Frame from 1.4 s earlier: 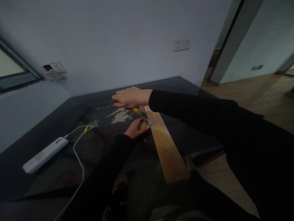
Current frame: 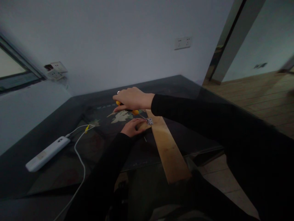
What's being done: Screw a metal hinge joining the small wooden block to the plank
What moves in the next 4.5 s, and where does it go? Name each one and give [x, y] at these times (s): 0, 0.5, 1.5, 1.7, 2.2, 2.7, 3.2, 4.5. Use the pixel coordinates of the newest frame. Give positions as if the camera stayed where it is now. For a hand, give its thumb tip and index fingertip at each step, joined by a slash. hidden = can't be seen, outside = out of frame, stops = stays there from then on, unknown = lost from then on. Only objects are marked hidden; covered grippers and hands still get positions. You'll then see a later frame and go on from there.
yellow and black screwdriver: [134, 112] [132, 112] [133, 113] [133, 114] [130, 109] [162, 93] [172, 103] [172, 104]
left hand: [144, 130]/[146, 121] [144, 131]/[147, 121] [143, 131]/[147, 121] [143, 131]/[147, 121] [143, 131]/[147, 121] [144, 130]/[146, 120] [145, 130]/[146, 119] [148, 121]/[148, 120]
right hand: [115, 111]/[118, 103] [117, 113]/[116, 104] [115, 114]/[117, 103] [118, 112]/[117, 103] [115, 106]/[114, 98] [168, 82]/[170, 84] [181, 96]/[182, 99] [180, 97]/[181, 100]

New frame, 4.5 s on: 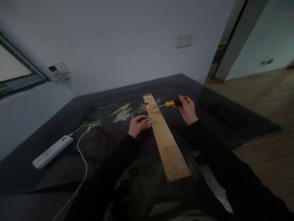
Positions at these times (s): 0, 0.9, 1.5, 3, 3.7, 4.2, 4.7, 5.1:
yellow and black screwdriver: [172, 103] [172, 103] [169, 107] [139, 106] [139, 105] [137, 105] [133, 109] [132, 108]
left hand: [148, 120]/[149, 119] [148, 123]/[148, 122] [149, 124]/[148, 123] [150, 126]/[146, 116] stops
right hand: [180, 96]/[181, 99] [180, 95]/[182, 98] [177, 97]/[177, 99] [131, 105]/[129, 99] [128, 101]/[130, 95] [129, 102]/[125, 96] [125, 107]/[117, 104] [119, 104]/[118, 99]

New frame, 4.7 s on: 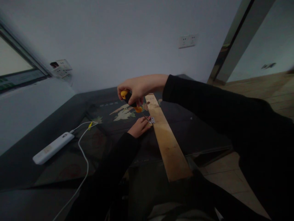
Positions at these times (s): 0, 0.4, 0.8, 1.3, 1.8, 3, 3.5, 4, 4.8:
right hand: [129, 105]/[121, 101] [123, 102]/[121, 96] [126, 105]/[118, 99] [122, 104]/[121, 104] [123, 103]/[124, 101] [119, 104]/[120, 98] [120, 102]/[123, 96] [131, 103]/[126, 99] [125, 104]/[126, 96]

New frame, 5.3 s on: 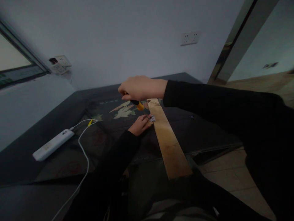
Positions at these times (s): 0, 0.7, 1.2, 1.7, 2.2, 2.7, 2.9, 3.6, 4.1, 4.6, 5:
right hand: [123, 100]/[124, 96] [122, 102]/[125, 95] [122, 100]/[128, 92] [126, 98]/[129, 92] [127, 96]/[129, 91] [129, 103]/[127, 99] [123, 99]/[125, 92] [123, 102]/[126, 98] stops

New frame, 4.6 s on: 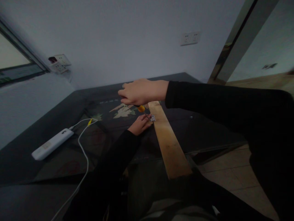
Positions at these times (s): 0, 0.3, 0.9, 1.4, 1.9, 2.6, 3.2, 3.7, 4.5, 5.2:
left hand: [150, 125]/[152, 115] [150, 125]/[152, 115] [150, 125]/[152, 115] [150, 125]/[152, 115] [150, 125]/[152, 115] [150, 125]/[152, 115] [150, 125]/[152, 116] [150, 125]/[152, 116] [147, 128]/[148, 121] [147, 127]/[151, 123]
right hand: [122, 102]/[125, 98] [123, 101]/[124, 97] [125, 101]/[126, 97] [128, 102]/[126, 100] [130, 102]/[128, 101] [127, 100]/[126, 100] [124, 101]/[124, 101] [127, 104]/[126, 100] [124, 107]/[125, 103] [124, 105]/[126, 101]

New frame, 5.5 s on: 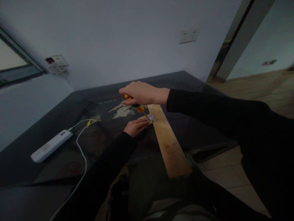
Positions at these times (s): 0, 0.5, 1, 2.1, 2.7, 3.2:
yellow and black screwdriver: [139, 107] [141, 92] [193, 98] [196, 109] [199, 109] [199, 109]
left hand: [146, 126]/[150, 122] [146, 126]/[149, 122] [145, 123]/[146, 120] [158, 138]/[158, 132] [161, 138]/[157, 129] [165, 136]/[162, 125]
right hand: [123, 104]/[124, 100] [131, 82]/[135, 79] [195, 101]/[192, 94] [197, 113]/[195, 105] [179, 126]/[177, 116] [173, 126]/[171, 118]

